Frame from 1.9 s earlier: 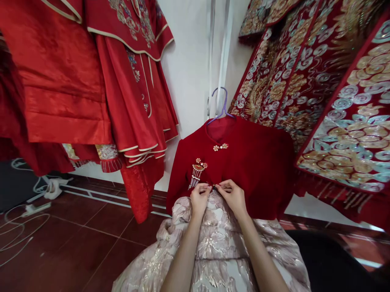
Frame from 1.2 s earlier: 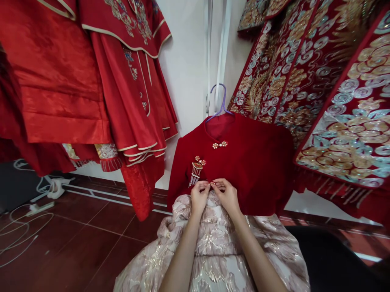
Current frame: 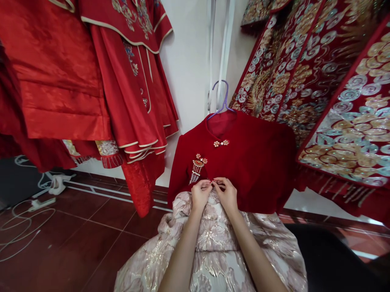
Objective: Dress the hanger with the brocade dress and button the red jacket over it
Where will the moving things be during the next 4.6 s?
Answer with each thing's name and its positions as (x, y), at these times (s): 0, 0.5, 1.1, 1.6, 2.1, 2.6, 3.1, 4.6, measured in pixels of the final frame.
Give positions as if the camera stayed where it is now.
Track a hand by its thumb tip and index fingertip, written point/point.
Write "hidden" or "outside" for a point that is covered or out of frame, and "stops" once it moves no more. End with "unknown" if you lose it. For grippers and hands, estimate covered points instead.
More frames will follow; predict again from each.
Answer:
left hand: (210, 186)/(211, 182) (210, 184)/(213, 181) (204, 181)/(204, 179) (213, 183)/(211, 180) (213, 184)/(211, 182) (213, 184)/(212, 183) (203, 160)/(205, 158) (226, 144)/(226, 146)
right hand: (216, 182)/(215, 180) (217, 182)/(215, 180) (249, 169)/(248, 165) (217, 183)/(215, 178) (217, 184)/(215, 178) (215, 188)/(215, 180) (223, 184)/(227, 180) (223, 198)/(221, 187)

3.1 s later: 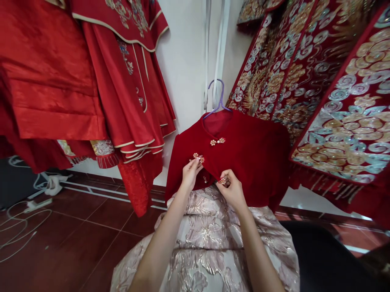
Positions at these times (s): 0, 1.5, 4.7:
red velvet jacket: (229, 159) (234, 159) (186, 184)
pale pink brocade dress: (210, 242) (210, 242) (217, 218)
left hand: (199, 159)/(201, 158) (222, 144)/(221, 145) (179, 143)/(179, 144)
right hand: (219, 183)/(222, 179) (218, 197)/(217, 186) (263, 137)/(263, 143)

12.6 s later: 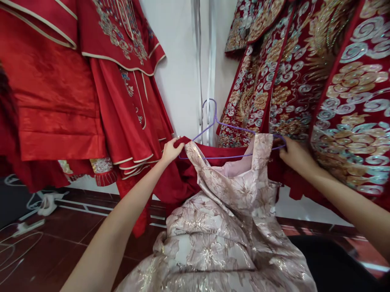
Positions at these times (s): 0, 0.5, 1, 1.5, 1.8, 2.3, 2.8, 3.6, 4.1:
red velvet jacket: (214, 156) (215, 152) (220, 151) (223, 152) (219, 153) (230, 161) (236, 165) (231, 169) (231, 169)
left hand: (181, 141)/(181, 140) (188, 149)/(178, 151) (175, 138)/(171, 142) (196, 153)/(194, 153) (194, 158)/(192, 156) (193, 158)/(190, 154) (195, 158)/(193, 154) (194, 158)/(191, 155) (196, 160)/(194, 156)
right hand: (279, 147)/(273, 143) (284, 130)/(283, 130) (284, 136)/(289, 134) (274, 152)/(284, 150) (267, 145)/(272, 149) (223, 173)/(227, 172) (263, 205)/(276, 186) unknown

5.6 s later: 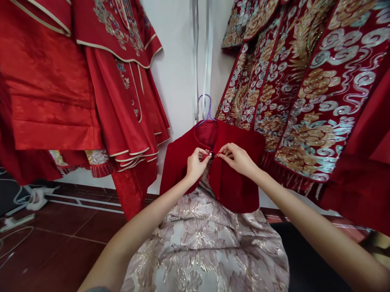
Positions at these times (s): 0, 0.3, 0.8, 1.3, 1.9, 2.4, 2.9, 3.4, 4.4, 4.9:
left hand: (210, 156)/(206, 154) (210, 156)/(210, 154) (210, 156)/(212, 154) (215, 155)/(211, 155) (212, 154)/(213, 153) (199, 159)/(203, 157) (203, 172)/(214, 171) (200, 176)/(194, 167) (195, 172)/(194, 166) (193, 170)/(193, 166)
right hand: (220, 155)/(221, 154) (218, 153)/(217, 151) (218, 153)/(215, 151) (216, 153)/(215, 151) (215, 154)/(219, 147) (209, 177)/(215, 157) (230, 171)/(231, 165) (204, 180)/(202, 172) (202, 167)/(199, 166) (200, 166)/(196, 164)

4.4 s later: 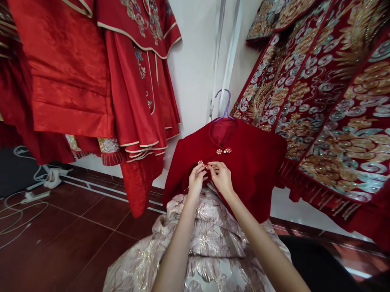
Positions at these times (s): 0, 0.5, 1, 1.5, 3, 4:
left hand: (204, 171)/(203, 164) (201, 169)/(202, 164) (203, 166)/(203, 163) (202, 167)/(203, 164) (200, 187)/(196, 175) (203, 188)/(203, 184)
right hand: (212, 166)/(209, 165) (210, 165)/(206, 163) (209, 165)/(206, 163) (207, 164)/(205, 163) (217, 192)/(217, 191) (211, 186)/(209, 184)

